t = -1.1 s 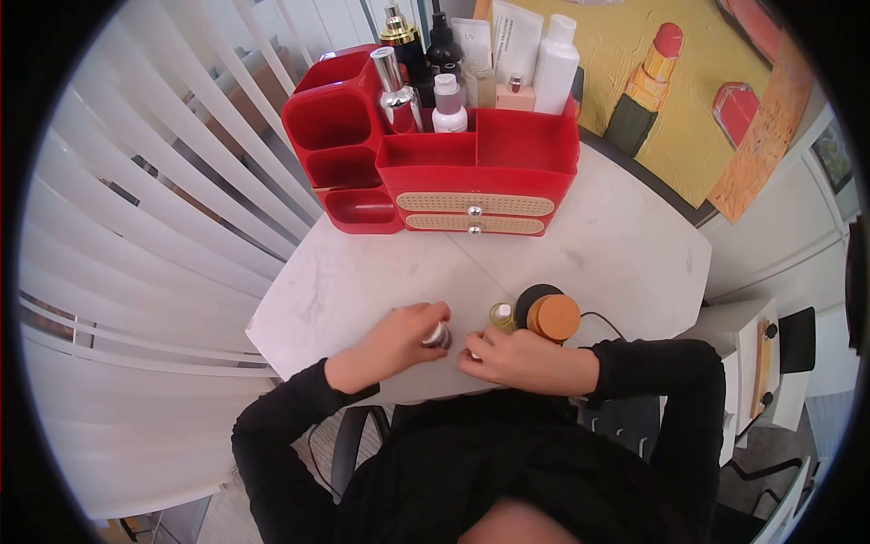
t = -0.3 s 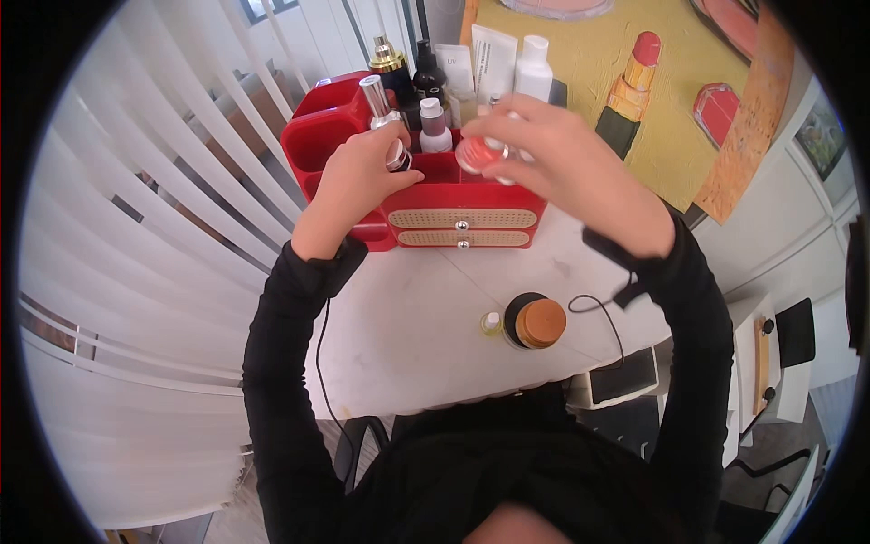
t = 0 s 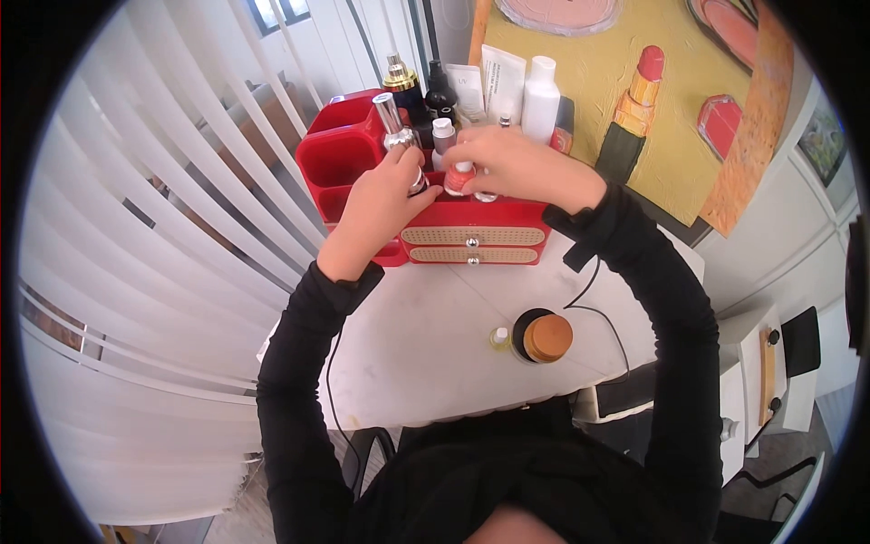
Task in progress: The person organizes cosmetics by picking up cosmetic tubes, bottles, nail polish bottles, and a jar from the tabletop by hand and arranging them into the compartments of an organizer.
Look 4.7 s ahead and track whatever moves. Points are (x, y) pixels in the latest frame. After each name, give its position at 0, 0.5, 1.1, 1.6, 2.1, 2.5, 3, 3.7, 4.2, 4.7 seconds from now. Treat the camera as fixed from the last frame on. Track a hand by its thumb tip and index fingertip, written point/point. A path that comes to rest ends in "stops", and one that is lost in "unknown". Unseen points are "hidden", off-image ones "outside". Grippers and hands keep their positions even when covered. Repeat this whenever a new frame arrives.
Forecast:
small yellow bottle with white cap: (500, 339) (500, 339) (500, 339) (500, 339) (500, 339) (500, 339) (500, 339) (505, 336) (482, 289) (497, 144)
left hand: (435, 190)/(419, 165) (428, 187)/(414, 162) (430, 193)/(425, 161) (422, 191)/(416, 151) (420, 190)/(415, 157) (425, 188)/(396, 144) (437, 223)/(408, 176) (502, 344)/(514, 319) (482, 300)/(488, 268) (503, 139)/(505, 120)
right hand: (468, 181)/(454, 168) (475, 187)/(449, 154) (496, 189)/(474, 160) (540, 220)/(525, 189) (580, 288)/(569, 256) (560, 350)/(563, 278) (546, 368)/(555, 296) (533, 360)/(556, 290) (533, 361)/(544, 320) (532, 361)/(546, 315)

